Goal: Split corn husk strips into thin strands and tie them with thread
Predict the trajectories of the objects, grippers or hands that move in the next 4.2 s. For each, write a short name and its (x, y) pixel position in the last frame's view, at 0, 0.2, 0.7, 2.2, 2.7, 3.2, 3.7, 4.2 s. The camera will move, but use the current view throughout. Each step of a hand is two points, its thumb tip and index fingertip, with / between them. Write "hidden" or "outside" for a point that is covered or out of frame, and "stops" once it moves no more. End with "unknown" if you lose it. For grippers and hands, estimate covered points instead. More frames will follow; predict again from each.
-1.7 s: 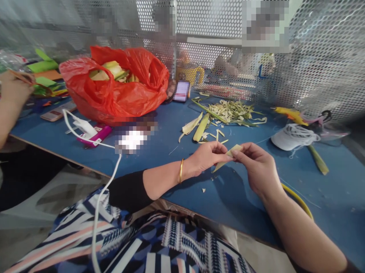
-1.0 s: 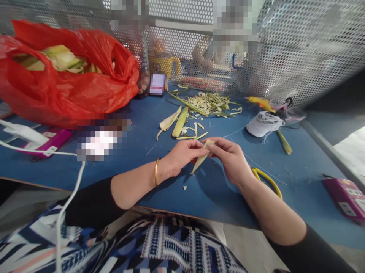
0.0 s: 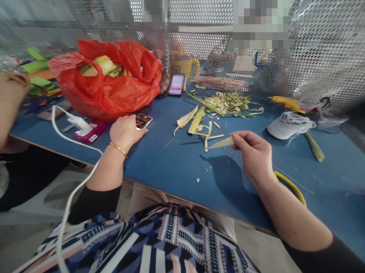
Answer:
tapered corn husk strip: (223, 143) (223, 143) (223, 143) (229, 144) (240, 136) (227, 129) (223, 127) (226, 128)
left hand: (147, 129)/(140, 123) (145, 132)/(134, 127) (143, 130)/(133, 125) (243, 148)/(231, 148) (235, 145)/(229, 147) (237, 131)/(230, 140) (240, 132)/(227, 138) (232, 136)/(227, 134)
right hand: (232, 134)/(230, 137) (231, 134)/(230, 138) (231, 135)/(229, 138) (238, 132)/(234, 134) (248, 125)/(248, 133) (232, 141)/(223, 145) (225, 142)/(220, 143) (231, 137)/(223, 141)

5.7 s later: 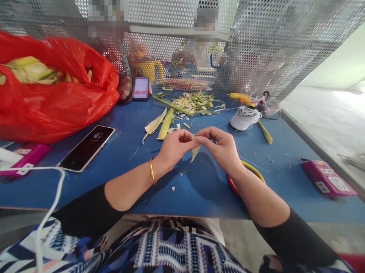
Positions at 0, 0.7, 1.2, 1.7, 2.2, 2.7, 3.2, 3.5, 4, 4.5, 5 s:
tapered corn husk strip: (196, 149) (199, 145) (200, 142) (194, 126) (196, 124) (197, 124) (195, 125) (194, 126) (195, 127) (198, 126) (201, 125)
left hand: (211, 142)/(194, 142) (202, 150)/(199, 155) (200, 130)/(197, 145) (200, 135)/(195, 137) (199, 135)/(196, 137) (202, 138)/(196, 135) (198, 136)/(193, 135) (199, 137)/(194, 136) (197, 138)/(194, 136) (198, 139)/(197, 138) (202, 140)/(200, 138)
right hand: (197, 137)/(197, 140) (205, 133)/(203, 137) (205, 136)/(197, 141) (198, 138)/(192, 143) (197, 138)/(199, 141) (199, 137)/(205, 138) (199, 137)/(195, 142) (198, 137)/(195, 142) (199, 135)/(195, 141) (197, 138)/(199, 143) (196, 137)/(203, 139)

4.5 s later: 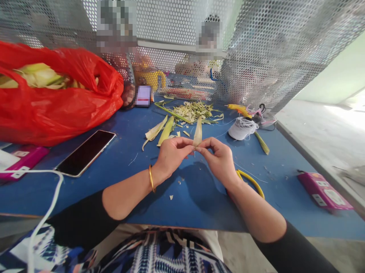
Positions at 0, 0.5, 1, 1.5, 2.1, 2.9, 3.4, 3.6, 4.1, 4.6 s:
right hand: (197, 146)/(198, 151) (196, 145)/(202, 148) (200, 145)/(203, 146) (199, 144)/(195, 150) (200, 146)/(203, 144) (199, 146)/(194, 150) (199, 145)/(199, 149) stops

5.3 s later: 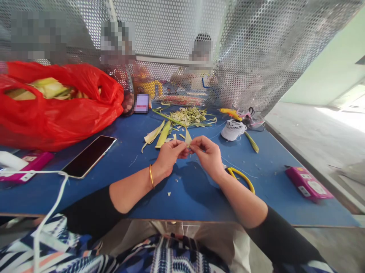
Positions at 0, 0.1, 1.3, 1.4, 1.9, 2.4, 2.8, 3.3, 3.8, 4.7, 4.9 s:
tapered corn husk strip: (188, 140) (187, 140) (189, 142) (189, 142) (178, 137) (182, 142) (184, 143) (180, 143) (183, 145) stops
left hand: (192, 143)/(187, 148) (190, 143)/(186, 147) (191, 147)/(187, 148) (192, 146)/(187, 148) (183, 140)/(178, 144) (183, 144)/(181, 146) (186, 147)/(183, 148) (184, 145)/(180, 147) (184, 147)/(184, 148) stops
right hand: (190, 146)/(191, 148) (190, 147)/(190, 149) (188, 145)/(195, 142) (187, 146)/(195, 143) (182, 143)/(180, 147) (183, 146)/(185, 149) (183, 145)/(188, 145) (184, 147)/(183, 150) (184, 145)/(188, 145) stops

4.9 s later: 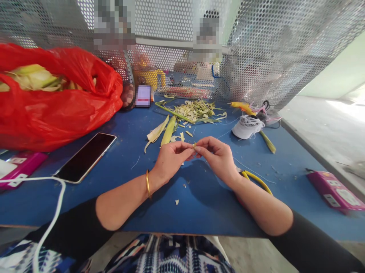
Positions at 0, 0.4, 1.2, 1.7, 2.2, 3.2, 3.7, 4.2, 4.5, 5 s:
tapered corn husk strip: (194, 146) (194, 147) (191, 145) (193, 150) (195, 151) (194, 153) (192, 151) (198, 157) (197, 156) (191, 146)
red and yellow scissors: (248, 177) (248, 177) (242, 180) (253, 183) (231, 189) (224, 187) (226, 167) (228, 188) (229, 198) (229, 198)
crossed corn husk strands: (182, 138) (182, 138) (182, 138) (182, 138) (182, 138) (182, 138) (182, 138) (182, 138) (182, 138) (181, 149)
left hand: (196, 150)/(197, 150) (195, 147)/(193, 147) (193, 144)/(189, 148) (197, 151)/(194, 153) (198, 152)/(195, 153) (195, 153)/(195, 156) (194, 152)/(192, 155) (199, 155)/(196, 157) (201, 155)/(196, 156) (179, 150)/(176, 148)
right hand: (194, 147)/(196, 148) (191, 151)/(192, 153) (241, 179)/(242, 177) (252, 193)/(243, 172) (217, 202)/(219, 175) (209, 184)/(212, 173) (220, 166)/(224, 159) (215, 173)/(213, 168) (191, 154)/(195, 158) (195, 144)/(196, 147)

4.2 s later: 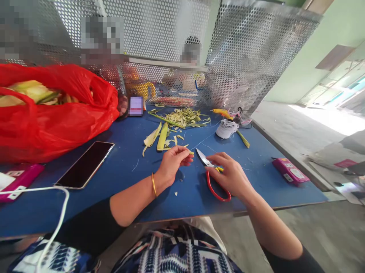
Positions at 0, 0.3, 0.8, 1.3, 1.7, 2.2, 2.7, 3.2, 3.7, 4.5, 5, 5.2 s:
tapered corn husk strip: (190, 153) (189, 152) (183, 146) (186, 144) (185, 145) stops
crossed corn husk strands: (176, 143) (176, 143) (176, 149) (183, 141) (182, 141) (178, 143) (180, 144) (184, 145) (185, 146) (183, 143) (186, 145) (186, 145)
left hand: (191, 152)/(189, 153) (193, 151)/(189, 152) (174, 150)/(171, 149) (170, 134)/(166, 132) (183, 139)/(182, 142) (184, 141)/(183, 143) (185, 141)/(185, 143) (186, 142)/(187, 141) (187, 143)/(189, 141) (187, 144)/(186, 146) (188, 150)/(185, 151) (188, 149)/(184, 149)
right hand: (204, 165)/(203, 162) (185, 151)/(188, 155) (187, 145)/(188, 147) (186, 146)/(187, 149) (186, 147)/(186, 150) (185, 148)/(187, 151) (187, 145)/(187, 148) (185, 145)/(188, 148) (185, 146)/(189, 149) (185, 148)/(185, 154) (187, 147)/(191, 150) (186, 146)/(191, 149)

